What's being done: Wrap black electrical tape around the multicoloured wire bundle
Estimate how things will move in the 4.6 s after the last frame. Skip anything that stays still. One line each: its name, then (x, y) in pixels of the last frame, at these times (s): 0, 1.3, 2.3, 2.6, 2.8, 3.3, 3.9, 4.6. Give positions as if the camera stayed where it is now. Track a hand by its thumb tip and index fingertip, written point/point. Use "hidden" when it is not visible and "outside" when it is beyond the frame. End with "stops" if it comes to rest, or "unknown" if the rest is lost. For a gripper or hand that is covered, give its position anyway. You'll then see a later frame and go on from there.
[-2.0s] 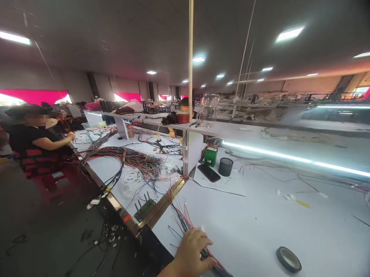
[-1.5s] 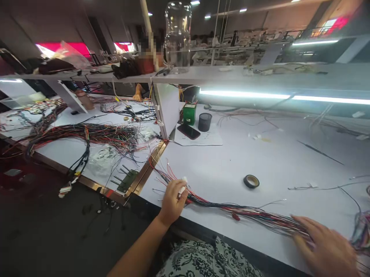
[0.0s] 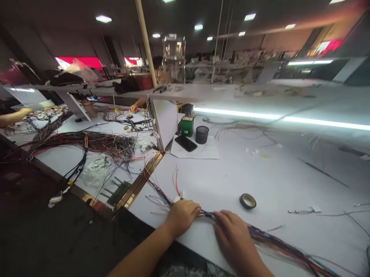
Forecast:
multicoloured wire bundle with white connectors: (260, 235) (263, 239) (266, 247) (266, 246) (266, 247) (266, 247) (272, 249) (285, 253)
left hand: (200, 210)/(200, 211) (206, 220)/(202, 223) (207, 228)/(207, 224) (205, 227)/(205, 226) (206, 223)/(204, 225) (205, 216)/(203, 219) (209, 234)/(210, 219) unknown
right hand: (218, 225)/(215, 214) (221, 225)/(217, 215) (221, 233)/(219, 227) (220, 232)/(218, 225) (220, 231)/(218, 222) (221, 231)/(217, 224) (219, 228)/(216, 222) (216, 229)/(216, 223)

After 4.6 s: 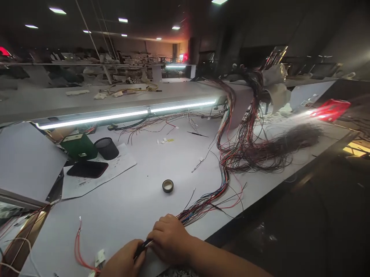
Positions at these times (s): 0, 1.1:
multicoloured wire bundle with white connectors: (197, 209) (188, 225)

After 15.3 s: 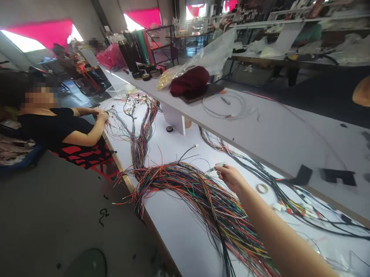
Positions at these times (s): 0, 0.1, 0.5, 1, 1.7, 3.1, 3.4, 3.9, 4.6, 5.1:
flat metal cutting blade: (213, 168) (217, 181) (210, 216) (220, 232) (199, 225) hidden (211, 215) (235, 243) outside outside
black electrical tape roll: (169, 129) (169, 129) (169, 129) (169, 129) (169, 129) (170, 129) (173, 135) (195, 193) outside outside
right hand: (213, 167)/(215, 169) (216, 179)/(218, 181) (217, 218)/(219, 220) (220, 234)/(223, 236) (208, 255)/(199, 248) unknown

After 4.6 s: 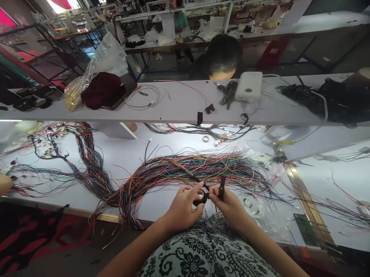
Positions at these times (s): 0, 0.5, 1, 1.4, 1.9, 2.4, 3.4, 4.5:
flat metal cutting blade: (222, 189) (221, 189) (287, 100) (291, 104) stops
black electrical tape roll: (200, 198) (193, 205) (173, 205) (166, 213) (167, 211) (181, 209) (209, 206) hidden
left hand: (202, 206)/(204, 184) (199, 207)/(199, 202) (179, 190)/(182, 196) (185, 194)/(186, 199) (190, 209)/(190, 204) (195, 217)/(189, 227) (205, 207)/(200, 216) (213, 233)/(201, 238)
right hand: (210, 195)/(219, 198) (212, 197)/(219, 199) (300, 102)/(308, 97) (196, 199)/(195, 193) (191, 205)/(200, 211) (195, 212)/(204, 221) (212, 223)/(206, 199) (214, 239)/(235, 238)

